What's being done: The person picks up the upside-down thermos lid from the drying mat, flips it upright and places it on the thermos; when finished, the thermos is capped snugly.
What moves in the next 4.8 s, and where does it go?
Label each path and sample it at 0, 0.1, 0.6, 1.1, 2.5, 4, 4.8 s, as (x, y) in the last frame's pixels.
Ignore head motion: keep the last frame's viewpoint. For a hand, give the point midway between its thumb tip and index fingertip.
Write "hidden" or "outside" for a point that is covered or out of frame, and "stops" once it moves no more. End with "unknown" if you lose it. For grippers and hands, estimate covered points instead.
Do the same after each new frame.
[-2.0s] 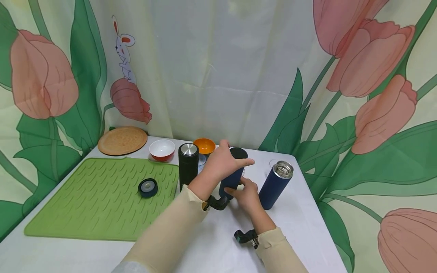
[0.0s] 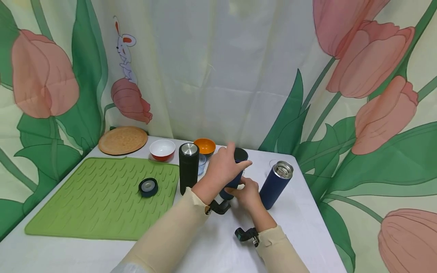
left hand: (244, 158) (244, 158) (245, 158) (243, 157) (240, 158) (147, 183) (155, 190)

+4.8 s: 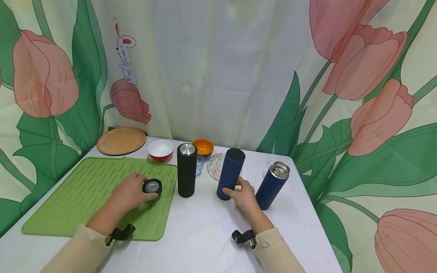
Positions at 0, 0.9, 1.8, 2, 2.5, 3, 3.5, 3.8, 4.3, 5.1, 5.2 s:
navy thermos lid with steel top: (152, 188) (200, 210) (223, 209) (226, 208) (225, 215) (223, 209) (222, 211) (222, 212) (241, 213) (283, 164) (283, 164)
left hand: (153, 190) (203, 211) (227, 210) (230, 209) (227, 210) (227, 211) (227, 214) (228, 216) (247, 217) (287, 166) (287, 165)
right hand: (231, 183) (234, 188) (227, 211) (229, 211) (232, 215) (252, 200) (280, 187) (277, 189) (277, 189) (274, 187) (274, 187)

